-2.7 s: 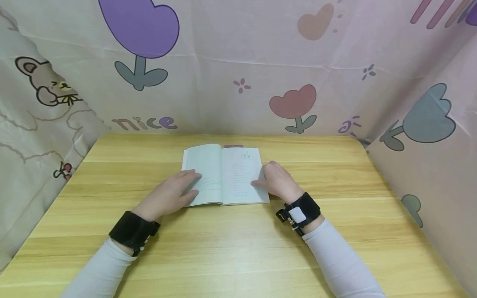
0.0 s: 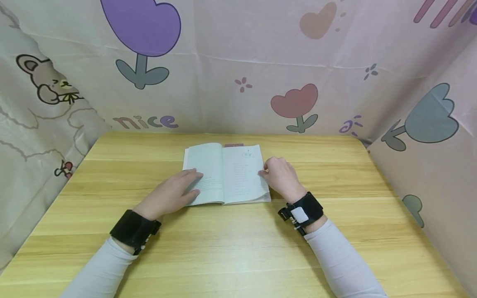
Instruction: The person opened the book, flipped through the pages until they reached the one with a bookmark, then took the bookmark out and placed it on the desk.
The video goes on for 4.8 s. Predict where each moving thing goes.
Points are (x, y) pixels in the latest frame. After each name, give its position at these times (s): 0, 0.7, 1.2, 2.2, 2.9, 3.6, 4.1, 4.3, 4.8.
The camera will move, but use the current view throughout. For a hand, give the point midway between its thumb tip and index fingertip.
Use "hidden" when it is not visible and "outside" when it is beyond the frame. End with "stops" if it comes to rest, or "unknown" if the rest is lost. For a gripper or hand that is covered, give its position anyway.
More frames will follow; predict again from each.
red bookmark with patterned ends: (234, 145) (234, 145) (234, 145) (234, 145) (234, 145) (234, 145) (234, 145) (232, 171) (232, 172)
left hand: (195, 184) (194, 185) (193, 187) (186, 171) (178, 185) (194, 181) (196, 186) unknown
right hand: (257, 175) (256, 170) (247, 161) (212, 178) (209, 187) (205, 187) (226, 173) (234, 174) (234, 171)

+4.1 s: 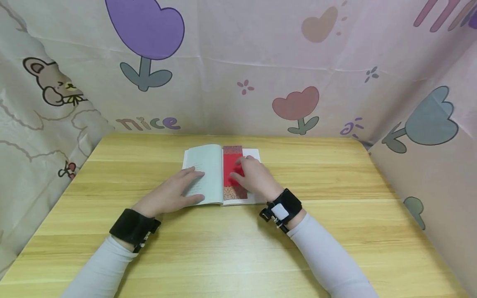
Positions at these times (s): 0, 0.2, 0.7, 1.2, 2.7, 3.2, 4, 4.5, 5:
red bookmark with patterned ends: (234, 172) (234, 173) (233, 173) (230, 173) (238, 167) (263, 164) (282, 171) stops
right hand: (228, 174) (236, 176) (236, 172) (233, 172) (240, 163) (266, 160) (287, 171) (288, 172) (264, 170)

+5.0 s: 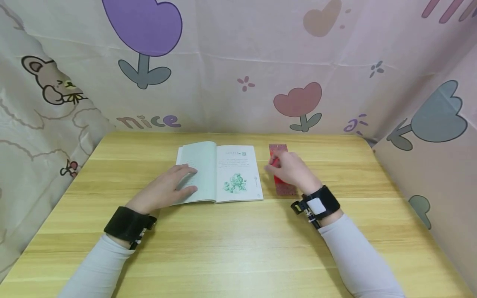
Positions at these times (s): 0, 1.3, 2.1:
paperback book with green cover: (217, 173) (215, 171) (238, 169)
left hand: (190, 181) (182, 170) (232, 176)
right hand: (265, 168) (242, 182) (246, 170)

